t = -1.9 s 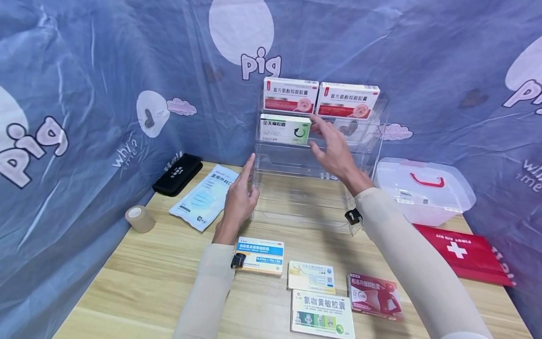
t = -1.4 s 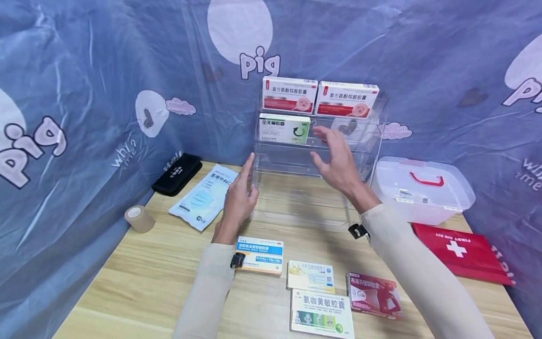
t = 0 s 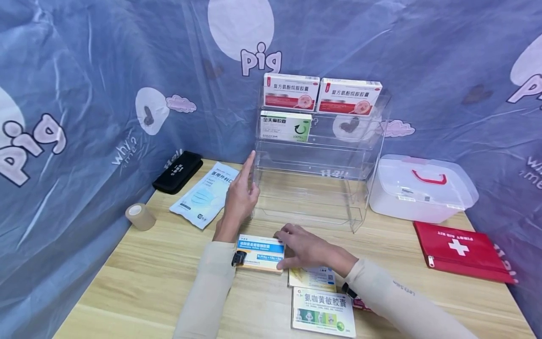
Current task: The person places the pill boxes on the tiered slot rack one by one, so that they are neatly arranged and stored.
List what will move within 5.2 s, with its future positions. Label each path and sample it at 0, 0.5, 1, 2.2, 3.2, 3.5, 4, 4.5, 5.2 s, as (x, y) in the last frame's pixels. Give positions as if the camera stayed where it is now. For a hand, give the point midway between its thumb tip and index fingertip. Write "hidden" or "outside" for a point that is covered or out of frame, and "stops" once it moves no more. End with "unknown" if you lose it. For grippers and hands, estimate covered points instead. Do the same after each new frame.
blue, white and orange pill box: (260, 253) (260, 253) (262, 252) (277, 242) (317, 190) (332, 167) (353, 126) (347, 119) (339, 122)
right hand: (279, 252) (279, 254) (281, 256) (299, 236) (345, 186) (361, 166) (384, 128) (380, 113) (369, 113)

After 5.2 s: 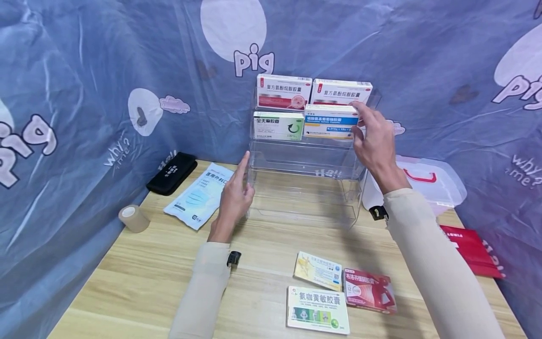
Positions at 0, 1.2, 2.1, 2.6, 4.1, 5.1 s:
red pill box: (369, 290) (369, 290) (369, 290) (369, 290) (369, 280) (375, 239)
right hand: (360, 113) (364, 120) (365, 181) (358, 230) (387, 287) (402, 242)

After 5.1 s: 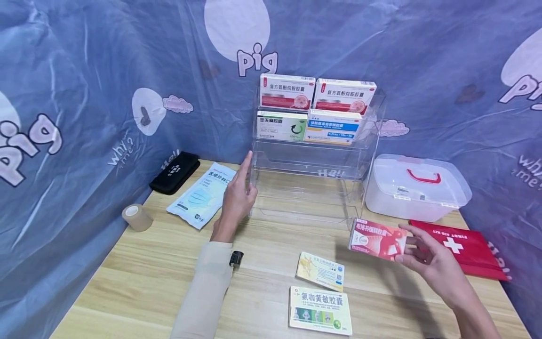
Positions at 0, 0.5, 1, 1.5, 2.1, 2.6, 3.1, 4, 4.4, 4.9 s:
red pill box: (378, 240) (368, 196) (340, 149) (299, 152) (276, 154) stops
right hand: (405, 243) (396, 200) (366, 151) (325, 148) (302, 149) (307, 152) (324, 170) (345, 261) (342, 277) (342, 283)

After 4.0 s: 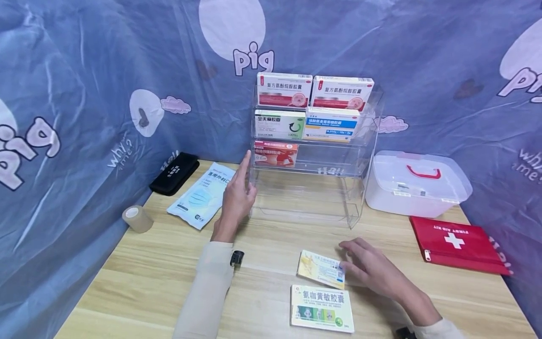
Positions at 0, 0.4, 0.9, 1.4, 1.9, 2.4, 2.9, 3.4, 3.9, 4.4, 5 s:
small yellow and white pill box: (321, 269) (322, 270) (321, 270) (325, 267) (335, 251) (346, 213) (352, 163) (336, 147) (326, 156) (318, 158) (319, 159)
right hand: (345, 258) (343, 273) (343, 280) (349, 275) (361, 252) (375, 215) (383, 163) (365, 143) (352, 151) (345, 155) (357, 163)

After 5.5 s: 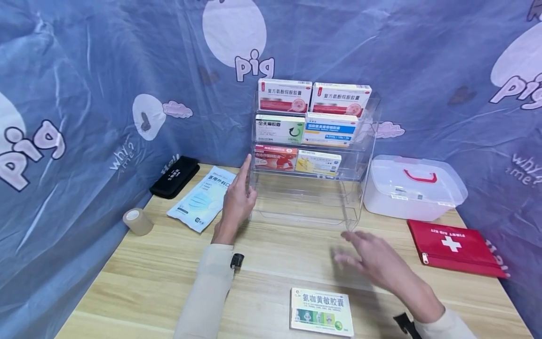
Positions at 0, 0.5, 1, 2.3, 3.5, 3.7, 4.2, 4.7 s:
large cream pill box with green pictures: (321, 313) (321, 313) (317, 310) (321, 266) (298, 182) (292, 184) (276, 183) (275, 184)
right hand: (345, 247) (331, 310) (324, 313) (347, 265) (323, 181) (317, 182) (301, 180) (302, 181)

